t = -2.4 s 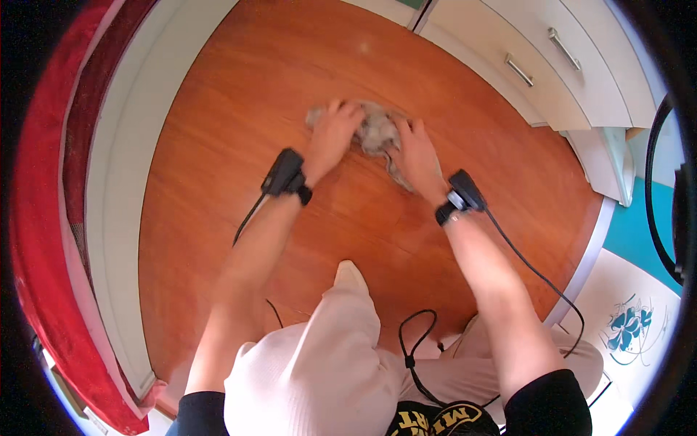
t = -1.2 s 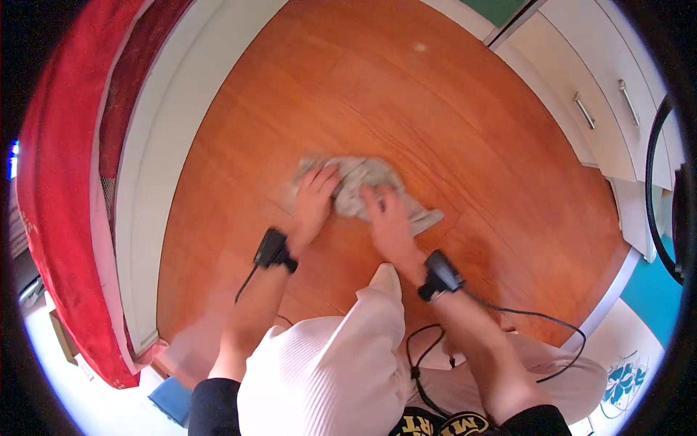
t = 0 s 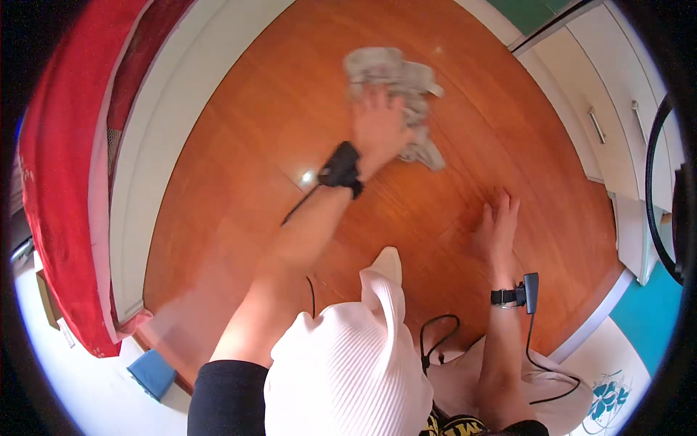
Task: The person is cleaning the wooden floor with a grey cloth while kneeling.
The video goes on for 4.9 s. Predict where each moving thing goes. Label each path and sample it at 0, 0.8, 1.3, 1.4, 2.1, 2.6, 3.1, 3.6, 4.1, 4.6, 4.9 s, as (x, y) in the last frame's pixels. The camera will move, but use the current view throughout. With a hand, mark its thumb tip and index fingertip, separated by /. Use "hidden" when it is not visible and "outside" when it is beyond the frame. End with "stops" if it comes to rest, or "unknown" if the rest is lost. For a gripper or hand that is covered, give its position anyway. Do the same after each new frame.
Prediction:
grey cleaning cloth: (392, 98) (333, 118) (460, 111) (450, 98) (248, 104) (214, 248) (383, 58) (452, 43) (486, 266) (470, 238) (508, 209)
left hand: (408, 128)/(396, 103) (349, 179)/(344, 140) (469, 133)/(478, 110) (462, 114)/(469, 91) (252, 106)/(244, 94) (203, 226)/(199, 223) (384, 80)/(379, 46) (460, 60)/(460, 36) (467, 274)/(483, 277) (449, 228)/(477, 207) (475, 199)/(508, 182)
right hand: (488, 208)/(499, 189) (495, 205)/(501, 193) (495, 229)/(501, 216) (495, 229)/(501, 217) (496, 225)/(499, 218) (488, 213)/(492, 210) (486, 221)/(492, 214) (501, 246)/(505, 242) (537, 258)/(538, 254) (468, 251)/(480, 232) (520, 230)/(524, 210)

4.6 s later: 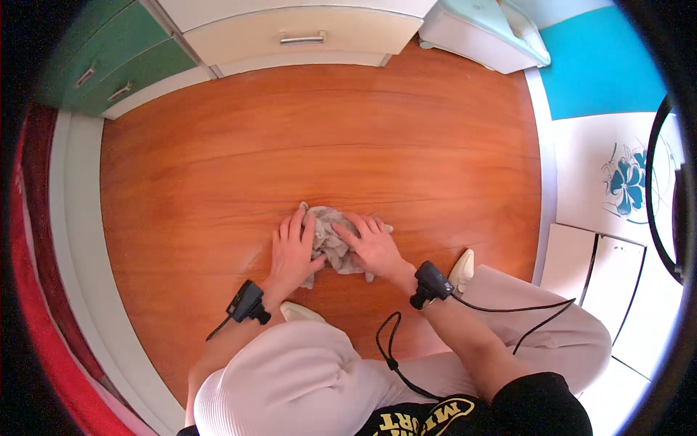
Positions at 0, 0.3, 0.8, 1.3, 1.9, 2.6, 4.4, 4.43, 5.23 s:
grey cleaning cloth: (335, 241) (334, 184) (415, 118) (394, 271) (376, 158) (376, 211) (355, 196) (355, 197) (367, 256)
left hand: (312, 253)/(308, 216) (303, 211)/(306, 169) (395, 133)/(407, 117) (364, 263)/(375, 250) (354, 183)/(359, 143) (342, 224)/(358, 203) (543, 179)/(543, 159) (531, 181)/(530, 160) (351, 281)/(353, 256)
right hand: (347, 250)/(337, 227) (366, 184)/(346, 168) (451, 143)/(449, 126) (433, 267)/(425, 254) (398, 171)/(392, 143) (394, 221)/(388, 201) (366, 199)/(363, 185) (367, 200)/(364, 185) (393, 252)/(387, 247)

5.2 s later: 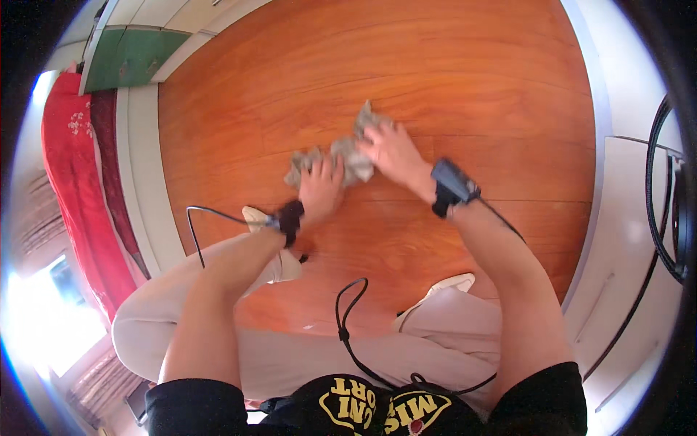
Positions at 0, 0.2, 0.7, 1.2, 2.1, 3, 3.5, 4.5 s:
grey cleaning cloth: (346, 156) (355, 226) (403, 136) (450, 139) (545, 72) (466, 161) (459, 233) (442, 150)
left hand: (336, 184)/(338, 157) (338, 232)/(348, 215) (398, 153)/(403, 141) (431, 153)/(442, 121) (501, 84)/(524, 44) (444, 161)/(463, 148) (443, 253)/(455, 236) (414, 157)/(430, 141)
right hand: (369, 153)/(365, 147) (376, 213)/(376, 208) (437, 145)/(434, 136) (503, 147)/(494, 131) (617, 84)/(595, 47) (498, 168)/(497, 155) (484, 245)/(485, 229) (469, 139)/(468, 136)

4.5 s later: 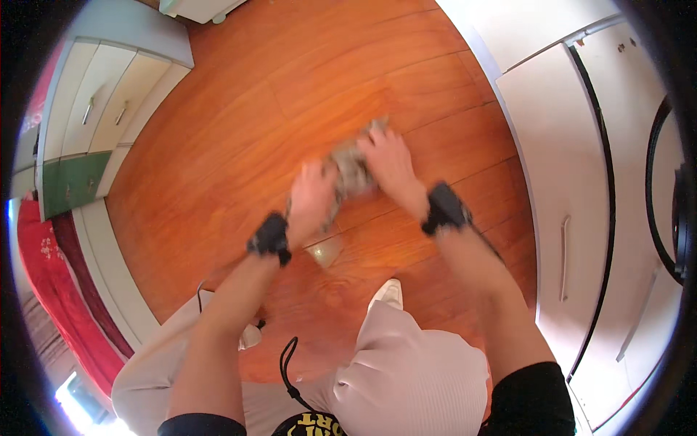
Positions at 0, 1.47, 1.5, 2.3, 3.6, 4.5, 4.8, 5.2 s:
grey cleaning cloth: (346, 172) (465, 282) (463, 281) (479, 235) (463, 334) (460, 251) (456, 318) (455, 288)
left hand: (325, 190)/(333, 168) (446, 298)/(464, 286) (446, 299)/(464, 287) (471, 261)/(488, 249) (436, 341)/(442, 344) (435, 262)/(444, 241) (432, 329)/(445, 311) (430, 279)/(426, 274)
right hand: (368, 151)/(367, 148) (483, 283)/(489, 267) (482, 285)/(489, 268) (513, 241)/(517, 224) (485, 339)/(498, 324) (468, 258)/(481, 237) (462, 329)/(476, 312) (480, 298)/(489, 282)

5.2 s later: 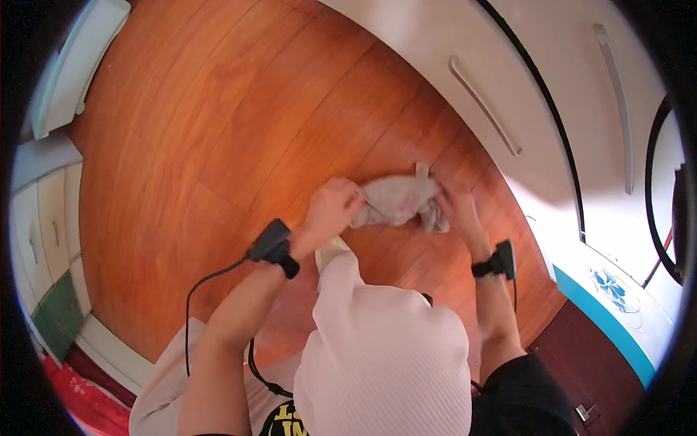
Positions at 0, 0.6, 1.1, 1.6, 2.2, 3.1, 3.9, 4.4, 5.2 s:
grey cleaning cloth: (395, 202) (374, 208) (314, 71) (424, 215) (337, 81) (355, 99) (411, 159) (413, 157) (279, 59)
left hand: (361, 207)/(356, 204) (348, 229)/(357, 209) (302, 105)/(302, 79) (405, 229)/(405, 224) (318, 133)/(329, 101) (308, 159)/(306, 141) (385, 211)/(394, 189) (389, 200)/(397, 182) (253, 179)/(231, 154)
right hand: (432, 199)/(432, 178) (399, 218)/(389, 202) (336, 52)/(317, 42) (440, 213)/(437, 199) (363, 72)/(348, 58) (349, 73)/(339, 60) (446, 168)/(450, 145) (437, 153)/(449, 129) (260, 79)/(259, 47)

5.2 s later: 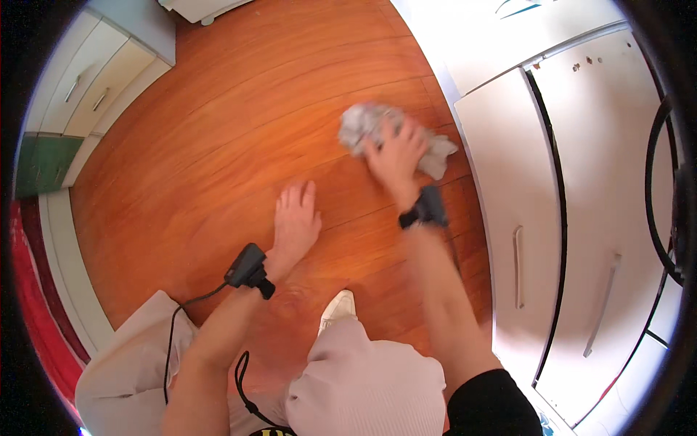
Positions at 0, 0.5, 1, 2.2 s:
grey cleaning cloth: (392, 136) (437, 173) (293, 238) (252, 214)
left hand: (312, 214)/(310, 182) (264, 224)/(251, 187) (244, 248)/(246, 198) (228, 242)/(241, 221)
right hand: (368, 141)/(385, 115) (445, 175)/(456, 156) (292, 240)/(277, 227) (279, 231)/(251, 223)

